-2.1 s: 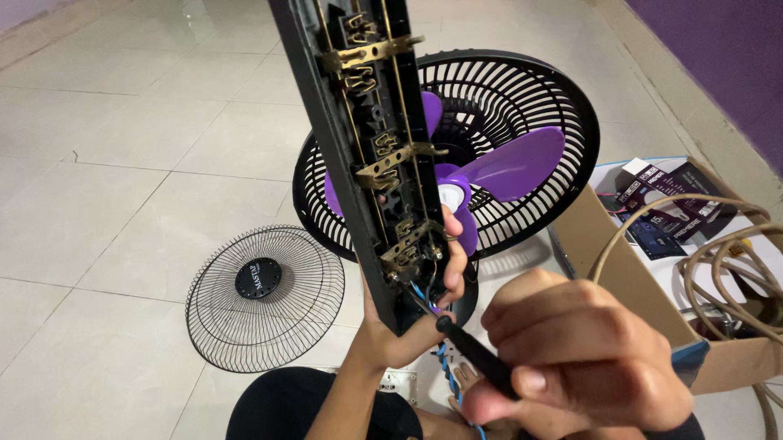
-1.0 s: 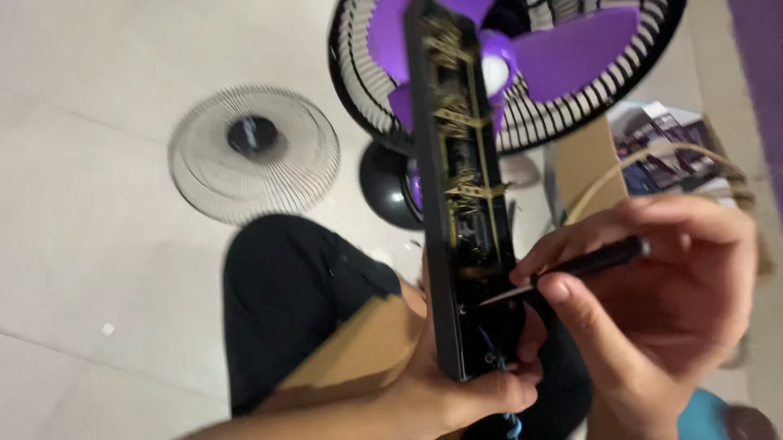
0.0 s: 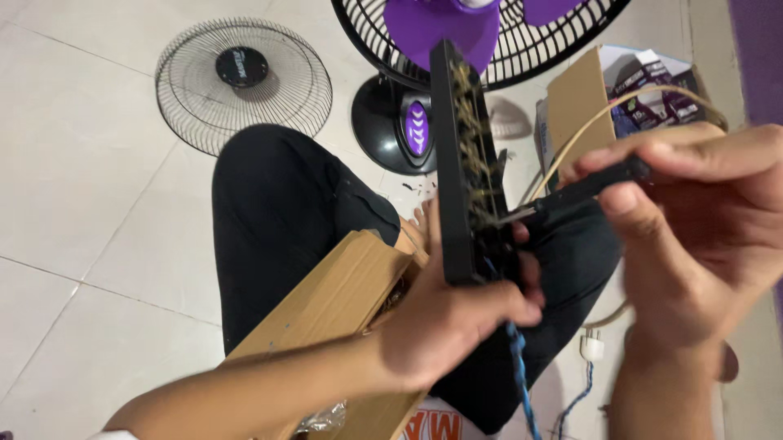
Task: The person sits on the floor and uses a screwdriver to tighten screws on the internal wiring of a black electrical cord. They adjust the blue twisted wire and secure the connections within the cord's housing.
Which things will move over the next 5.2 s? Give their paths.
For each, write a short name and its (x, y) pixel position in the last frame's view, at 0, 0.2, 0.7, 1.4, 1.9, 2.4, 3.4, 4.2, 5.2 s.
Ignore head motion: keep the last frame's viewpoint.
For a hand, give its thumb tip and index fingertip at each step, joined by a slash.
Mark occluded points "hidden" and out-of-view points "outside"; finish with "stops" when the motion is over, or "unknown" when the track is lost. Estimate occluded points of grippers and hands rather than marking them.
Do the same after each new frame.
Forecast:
black power strip with blue twisted cord: (467, 156) (461, 29) outside (470, 30) outside outside outside (380, 0) (398, 17)
black-handled screwdriver: (565, 199) (554, 158) (563, 164) (540, 182) (513, 150) (497, 150) (478, 170) (477, 166) (477, 208)
left hand: (532, 309)/(523, 228) (500, 211)/(439, 79) (500, 188)/(452, 52) (481, 207)/(445, 80) (467, 195)/(429, 51) (447, 187)/(389, 60) (435, 184)/(382, 65) (436, 185)/(388, 74) (455, 193)/(367, 88)
right hand: (612, 167)/(664, 136) (595, 177)/(635, 165) (597, 199)/(589, 157) (565, 213)/(561, 163) (512, 178)/(523, 147) (490, 156)/(514, 143) (501, 180)/(516, 155) (490, 181)/(505, 159) (489, 226)/(520, 217)

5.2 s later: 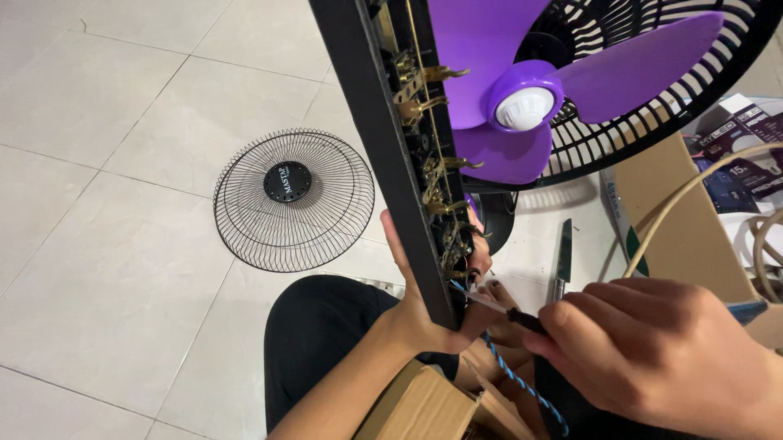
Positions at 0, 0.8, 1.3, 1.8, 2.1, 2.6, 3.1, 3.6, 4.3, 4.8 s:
black power strip with blue twisted cord: (406, 128) (397, 127) (407, 131) (401, 120) (429, 135) (406, 116) (422, 133) (400, 143) (401, 148) (413, 152)
black-handled screwdriver: (524, 319) (521, 322) (530, 311) (523, 292) (550, 286) (732, 312) (560, 344) (518, 326) (510, 327) (510, 304)
left hand: (495, 303)/(382, 210) (495, 300)/(385, 216) (495, 303)/(383, 228) (488, 296)/(382, 209) (503, 311)/(399, 218) (493, 312)/(487, 227) (461, 338)/(466, 238) (434, 343)/(389, 195) (445, 337)/(378, 201) (450, 343)/(388, 201)
right hand: (541, 342)/(578, 334) (559, 357)/(573, 318) (560, 321)/(594, 357) (543, 324)/(539, 289) (557, 315)/(559, 295) (681, 291)/(672, 270) (578, 365)/(565, 347) (524, 335)/(556, 337) (511, 332)/(543, 334) (516, 329)/(538, 289)

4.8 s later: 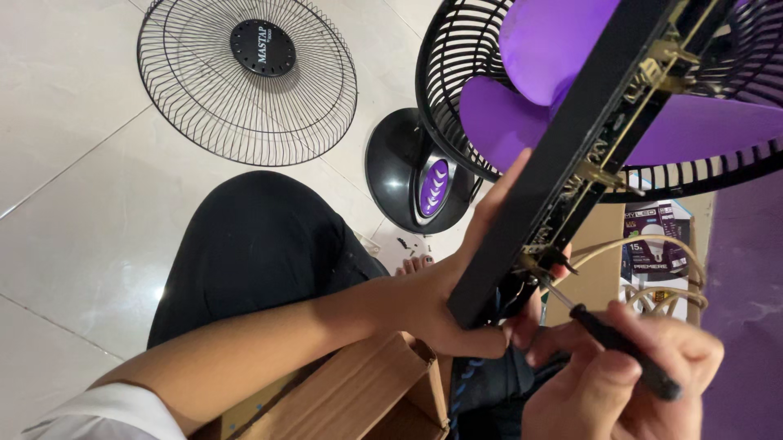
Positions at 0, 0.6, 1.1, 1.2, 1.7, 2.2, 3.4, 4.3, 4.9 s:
black power strip with blue twisted cord: (599, 134) (598, 130) (597, 134) (598, 134) (595, 130) (598, 133) (611, 147) (622, 150) (607, 158)
black-handled screwdriver: (599, 329) (626, 337) (636, 329) (634, 328) (617, 320) (635, 341) (607, 349) (665, 301) (552, 370)
left hand: (513, 340)/(508, 167) (512, 336)/(508, 164) (511, 338)/(506, 163) (508, 337)/(503, 163) (513, 337)/(502, 164) (504, 342)/(501, 160) (500, 351)/(507, 175) (492, 358)/(503, 178) (488, 357)/(502, 179)
right hand: (621, 360)/(625, 324) (617, 340)/(671, 342) (649, 349)/(702, 348) (656, 345)/(700, 352) (629, 347)/(677, 354) (652, 358)/(677, 359) (611, 362)/(633, 358) (719, 321)/(647, 282) (649, 364)/(598, 350)

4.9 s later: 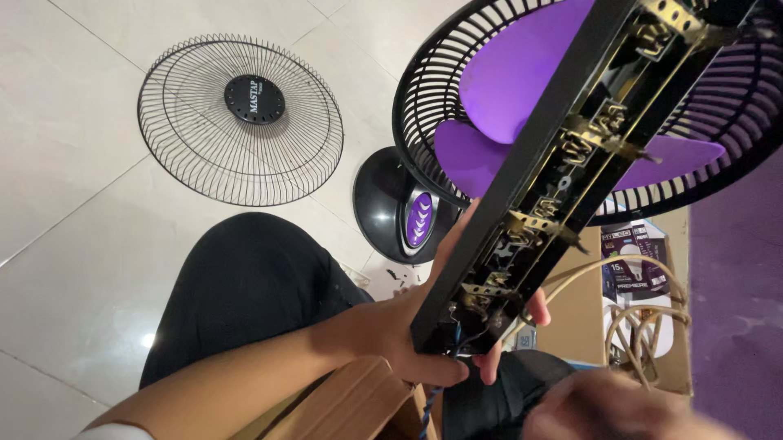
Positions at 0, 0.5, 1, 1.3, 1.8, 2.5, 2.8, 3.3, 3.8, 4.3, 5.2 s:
black power strip with blue twisted cord: (558, 181) (553, 175) (554, 168) (556, 167) (566, 187) (579, 208) (583, 211) (582, 205) (623, 189) (628, 198) (625, 209)
black-handled screwdriver: (540, 383) (488, 424) (524, 387) (524, 390) (629, 357) (639, 340) (637, 331) (634, 322) (633, 311) hidden hidden
left hand: (466, 371)/(470, 202) (478, 320)/(520, 132) (472, 357)/(481, 187) (468, 354)/(485, 193) (467, 375)/(482, 206) (461, 384)/(488, 226) (459, 384)/(493, 251) (469, 376)/(529, 263) (483, 358)/(530, 241) (510, 327)/(562, 258) (517, 302)/(566, 268)
right hand: (627, 371)/(578, 360) (506, 423)/(483, 413) (549, 386)/(510, 404) (550, 387)/(508, 405) (662, 380)/(702, 370) (650, 381)/(649, 335) (636, 333)/(681, 338) (650, 332)/(667, 349) (642, 325)/(659, 317) (582, 297)/(573, 262) (571, 292)/(558, 267)

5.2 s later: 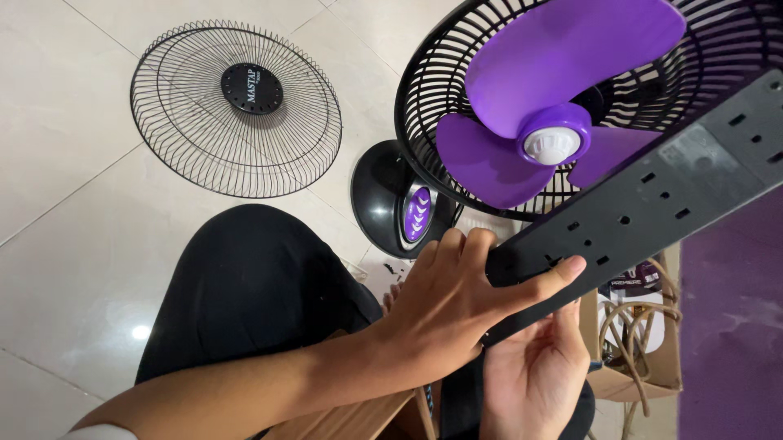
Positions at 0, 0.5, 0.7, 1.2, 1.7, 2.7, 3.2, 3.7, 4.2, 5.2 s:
black power strip with blue twisted cord: (636, 214) (626, 223) (622, 221) (621, 220) (616, 218) (555, 163) (562, 163) (562, 170) (568, 192) (640, 259)
black-handled screwdriver: hidden hidden hidden hidden hidden (601, 387) (578, 362) (583, 357) (583, 367) (602, 340)
left hand: (523, 303)/(576, 271) (506, 288)/(569, 248) (511, 285)/(570, 244) (512, 286)/(565, 248) (515, 285)/(568, 250) (501, 373)/(545, 306) (496, 374)/(530, 319) (483, 375)/(526, 324) (482, 370)/(512, 265) (492, 331)/(565, 273)
right hand: (575, 294)/(562, 269) (562, 287)/(553, 271) (565, 284)/(550, 270) (562, 284)/(553, 285) (559, 279)/(551, 281) (626, 428)/(640, 415) (594, 394)/(608, 392) (607, 387)/(623, 385) (599, 374)/(622, 375) (619, 357)/(603, 346)

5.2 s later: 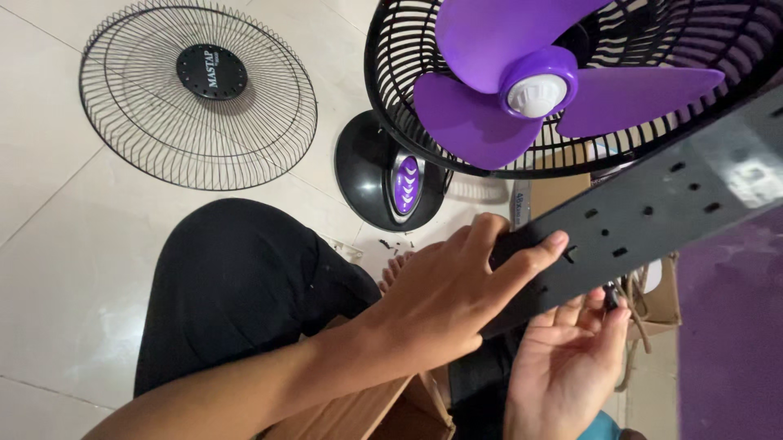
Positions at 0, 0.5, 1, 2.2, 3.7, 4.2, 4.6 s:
black power strip with blue twisted cord: (646, 208) (627, 186) (532, 106) (530, 122) (535, 130) stops
black-handled screwdriver: (611, 296) (609, 301) (603, 338) (547, 314) (560, 317) (556, 319) (554, 320)
left hand: (495, 301)/(564, 233) (485, 309)/(518, 219) (496, 327)/(529, 256) (504, 329)/(525, 252) (499, 328)/(499, 209) (491, 324)/(501, 215) (488, 322)/(500, 222)
right hand: (630, 312)/(612, 302) (629, 319)/(611, 311) (632, 369)/(644, 353) (569, 339)/(636, 350) (596, 350)/(635, 356) (581, 347)/(628, 363) (586, 349)/(631, 362)

